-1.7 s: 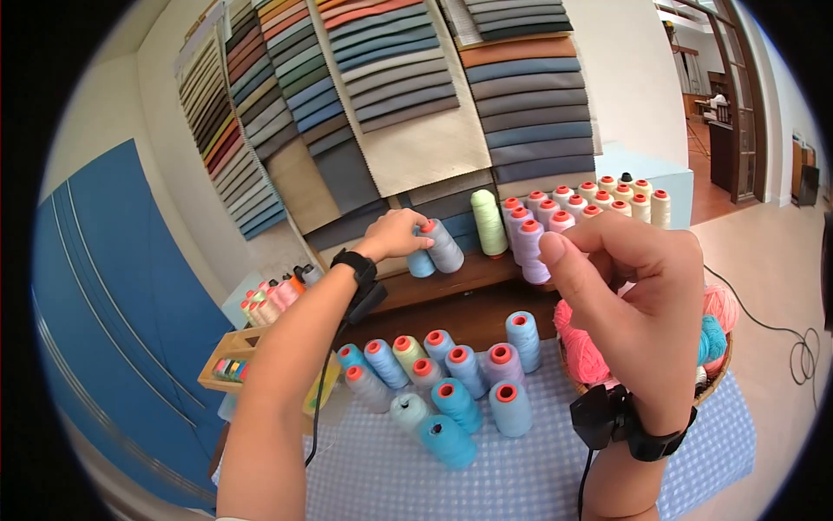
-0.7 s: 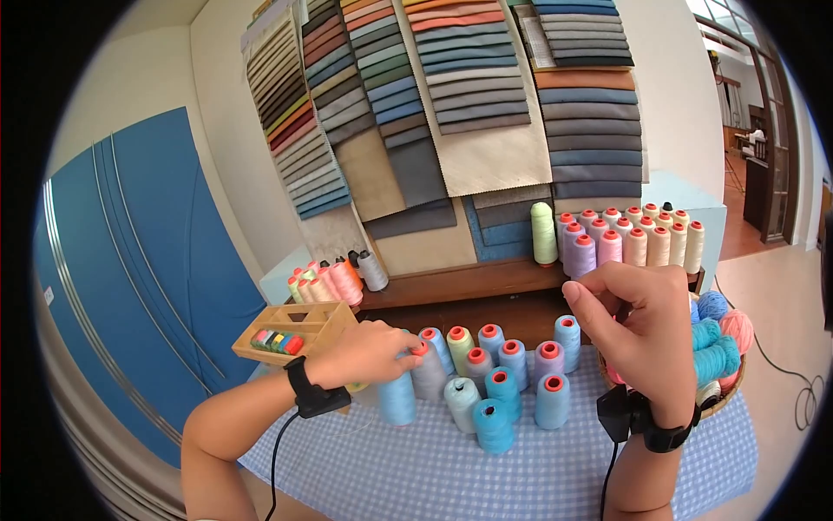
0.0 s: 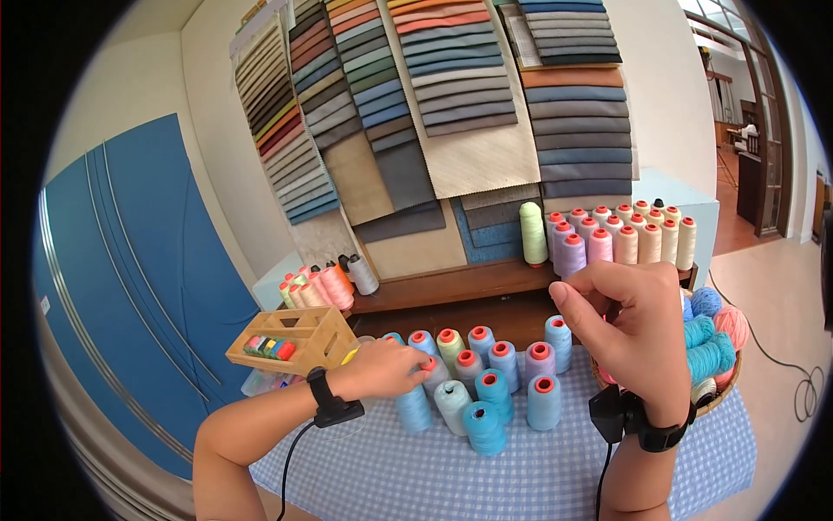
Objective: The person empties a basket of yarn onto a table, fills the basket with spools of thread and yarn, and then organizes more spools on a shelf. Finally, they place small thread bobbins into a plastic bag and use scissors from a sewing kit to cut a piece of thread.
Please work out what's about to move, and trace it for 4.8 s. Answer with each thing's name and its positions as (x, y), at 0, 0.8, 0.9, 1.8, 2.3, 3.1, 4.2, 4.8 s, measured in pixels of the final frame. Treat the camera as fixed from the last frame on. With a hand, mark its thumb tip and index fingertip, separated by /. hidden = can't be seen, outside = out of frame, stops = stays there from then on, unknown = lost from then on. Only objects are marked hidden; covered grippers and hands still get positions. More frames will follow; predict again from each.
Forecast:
large light green thread spool: (532, 233) (532, 233) (532, 233) (529, 240) (473, 266) (372, 368) (358, 380) (412, 360)
left hand: (426, 376)/(426, 369) (416, 389)/(390, 395) (426, 417)/(400, 420) (378, 451)/(379, 453) (384, 396)/(385, 373) (356, 344)/(370, 342) (335, 366)/(345, 351) (339, 390)/(301, 334)
right hand: (557, 290)/(569, 303) (568, 264)/(575, 277) (545, 271)/(553, 280) (524, 234)/(534, 215) (461, 256)/(484, 195) (394, 432)/(428, 401) (387, 420)/(398, 431) (478, 335)/(429, 352)

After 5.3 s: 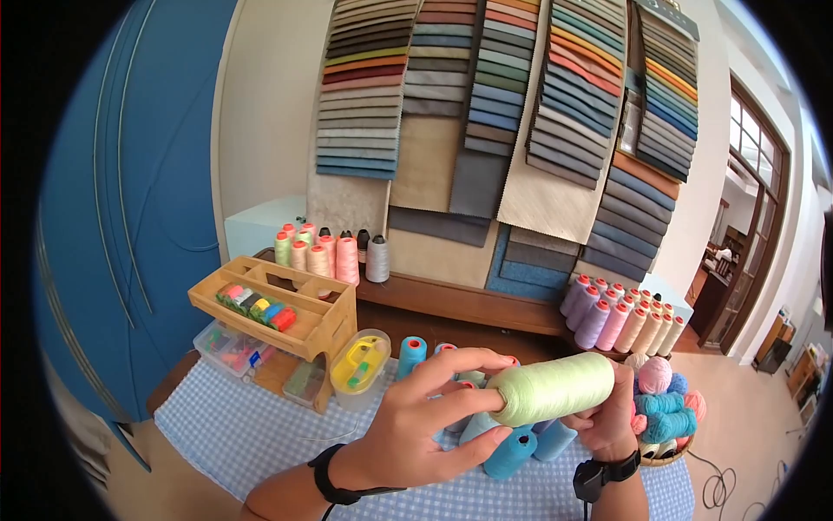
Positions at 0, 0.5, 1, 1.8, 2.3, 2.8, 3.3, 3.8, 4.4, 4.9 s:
large light green thread spool: (552, 389) (569, 384) (566, 391) (564, 388) (506, 400) (526, 408) (540, 463) (545, 484) (540, 487) (534, 476)
left hand: (506, 431)/(503, 402) (509, 443)/(511, 408) (513, 440)/(528, 407) (501, 441)/(513, 409) (474, 369)/(478, 345) (511, 430)/(512, 364) (506, 439)/(525, 427) (512, 464)/(511, 465) (513, 465)/(511, 464) (513, 457)/(517, 450)
right hand: (606, 357)/(573, 375) (605, 353)/(577, 372) (611, 354)/(576, 369) (640, 364)/(588, 366) (534, 452)/(557, 440) (562, 418)/(573, 379) (565, 476)/(548, 429) outside/(530, 473) outside/(524, 471) (554, 483)/(515, 434)

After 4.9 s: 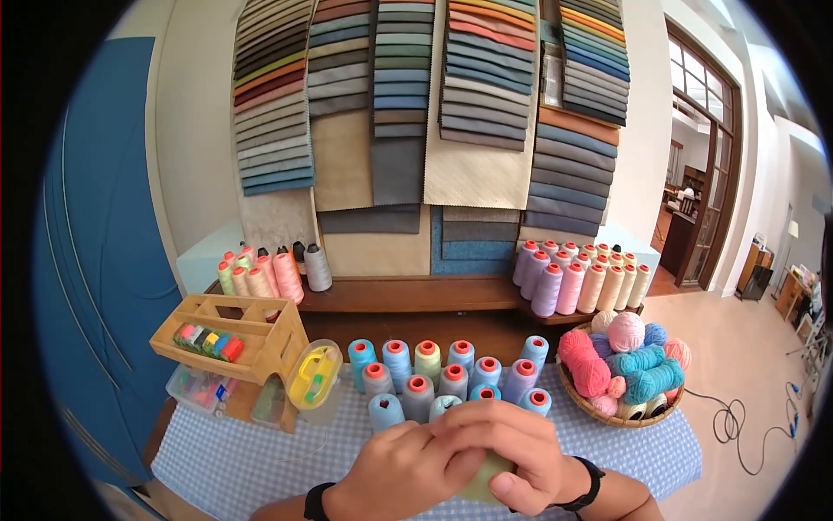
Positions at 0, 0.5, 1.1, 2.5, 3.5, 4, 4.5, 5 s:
large light green thread spool: (483, 475) (443, 458) (449, 469) (454, 482) (457, 482) (435, 469) (409, 446) (450, 244)
left hand: (464, 454)/(466, 447) (448, 444)/(460, 440) (455, 463)/(464, 454) (472, 482)/(485, 476) (467, 486)/(474, 484) (452, 456)/(472, 455) (391, 422)/(387, 416) (410, 472)/(421, 460)
right hand: (491, 489)/(447, 436) (500, 419)/(480, 403) (471, 459)/(479, 448) (492, 486)/(492, 467) (476, 473)/(486, 465) (504, 433)/(494, 407) (423, 459)/(399, 398) (470, 264)/(458, 225)

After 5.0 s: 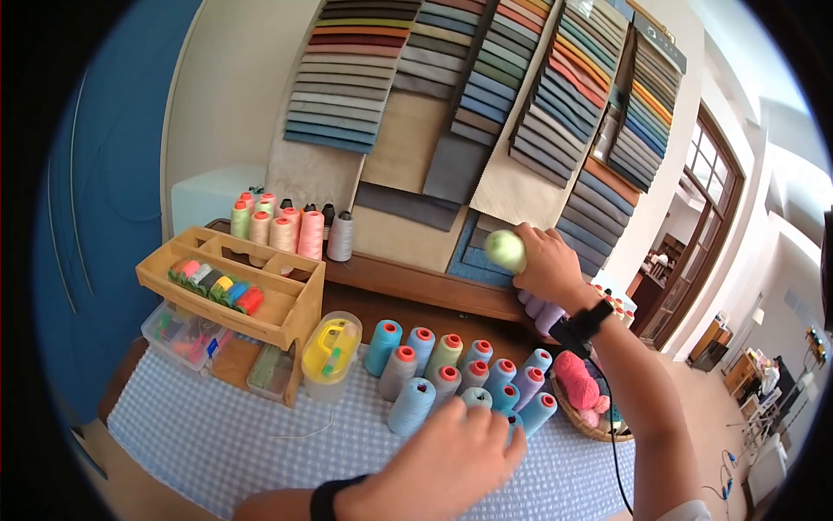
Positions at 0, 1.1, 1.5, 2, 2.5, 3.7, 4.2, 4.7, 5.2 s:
large light green thread spool: (508, 251) (509, 278) stops
light blue thread spool with red core: (538, 362) hidden hidden hidden hidden (535, 354) (524, 292) stops
left hand: (489, 450)/(500, 437) outside/(496, 518) outside/(493, 516) (514, 518)/(495, 510) (505, 509)/(489, 507) (407, 418)/(407, 401) (402, 414)/(412, 393) (403, 413)/(396, 404) (411, 409)/(398, 405)
right hand: (518, 273)/(518, 238) (497, 280)/(507, 279) (505, 290)/(518, 281) (500, 292)/(503, 291) (504, 294)/(505, 288) (546, 361)/(536, 337) (535, 297)/(538, 272) (530, 295)/(536, 279) (525, 297)/(535, 282)

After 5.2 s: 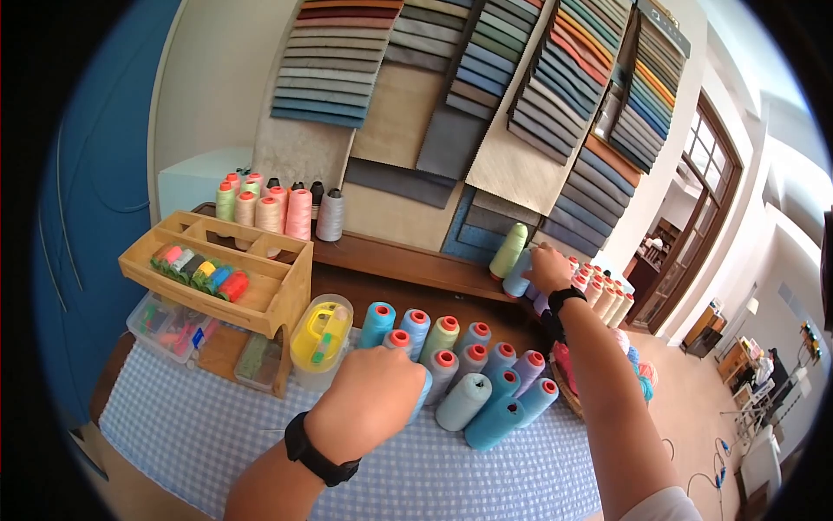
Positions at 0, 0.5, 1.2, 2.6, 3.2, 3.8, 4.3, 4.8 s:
left hand: (406, 399)/(392, 395) (412, 385)/(399, 387) (403, 377)/(399, 382) stops
right hand: (523, 277)/(534, 262) (521, 276)/(534, 262) (521, 275)/(534, 262) (529, 237)/(527, 233) (535, 279)/(521, 236) (524, 286)/(516, 242) stops

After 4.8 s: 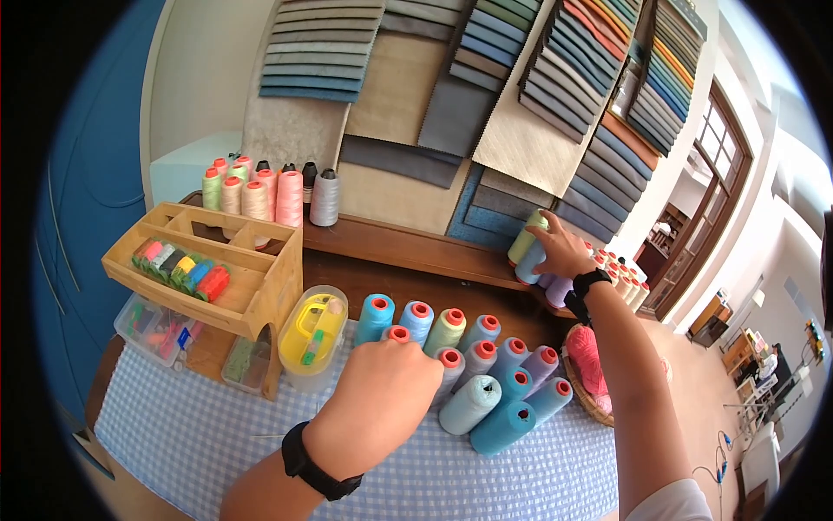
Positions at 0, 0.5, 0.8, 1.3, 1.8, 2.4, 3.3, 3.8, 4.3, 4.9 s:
turquoise thread spool with red core: (374, 319) (374, 319) (374, 319) (374, 319) (374, 319) (375, 312) (434, 244) (491, 248) (498, 243) (497, 237)
left hand: (402, 389)/(403, 392) (409, 387)/(397, 394) (410, 391)/(395, 393) (428, 399)/(417, 391) (427, 345)/(416, 338) (379, 326)/(393, 295) (432, 242)/(447, 222) (495, 247)/(497, 227) (503, 245)/(507, 221) (501, 239)/(506, 212)
right hand: (539, 274)/(528, 229) (556, 224)/(564, 233) (623, 299)/(634, 332) (688, 326)/(696, 357) (719, 330)/(715, 359) (711, 335)/(713, 362) (709, 330)/(709, 357) (709, 328)/(709, 355) (704, 319)/(706, 345) (702, 315)/(704, 343)

